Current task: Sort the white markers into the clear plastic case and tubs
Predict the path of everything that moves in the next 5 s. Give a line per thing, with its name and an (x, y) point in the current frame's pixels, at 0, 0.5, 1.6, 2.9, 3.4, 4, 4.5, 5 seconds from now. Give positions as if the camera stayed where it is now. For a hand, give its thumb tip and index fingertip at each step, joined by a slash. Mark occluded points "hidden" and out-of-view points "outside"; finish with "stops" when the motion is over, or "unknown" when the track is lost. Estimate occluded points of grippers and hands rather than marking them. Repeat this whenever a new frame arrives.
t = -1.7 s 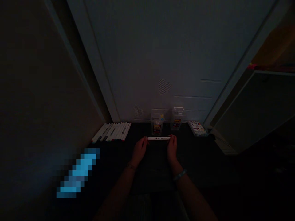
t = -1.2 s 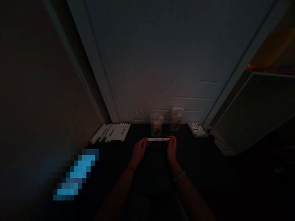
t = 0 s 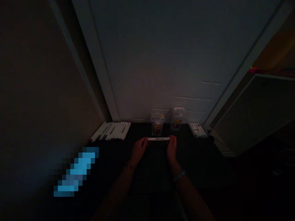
left hand: (148, 139)/(149, 145) (148, 139)/(149, 145) (146, 139)/(149, 144) (146, 138)/(149, 138) (146, 138)/(148, 139) (145, 138)/(148, 139) (145, 138)/(147, 141) (144, 138)/(146, 144)
right hand: (173, 137)/(169, 138) (173, 137)/(169, 138) (172, 137)/(168, 138) (169, 137)/(166, 138) (169, 137)/(165, 139) (166, 138)/(165, 138) stops

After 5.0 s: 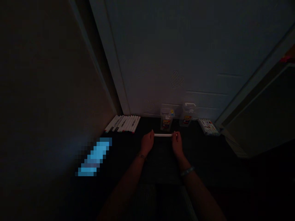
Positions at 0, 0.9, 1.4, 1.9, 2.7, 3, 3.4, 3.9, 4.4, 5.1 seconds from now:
white marker: (164, 135) (163, 134) (163, 134) (165, 133) (164, 133) (163, 132) (163, 132) (181, 126) (177, 99) hidden
right hand: (175, 133)/(173, 136) (173, 133)/(172, 135) (174, 133)/(172, 135) (176, 133)/(174, 133) (175, 133)/(173, 133) (175, 132)/(174, 131) (178, 132)/(173, 132) (197, 129)/(193, 128) (184, 93)/(184, 94) (167, 106)/(168, 106)

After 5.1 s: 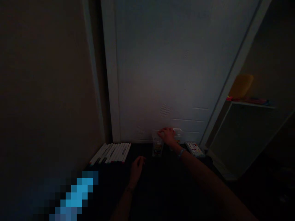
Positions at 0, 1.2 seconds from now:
left hand: (144, 158)/(146, 159) (137, 163)/(134, 156)
right hand: (159, 132)/(160, 132) (169, 159)/(167, 158)

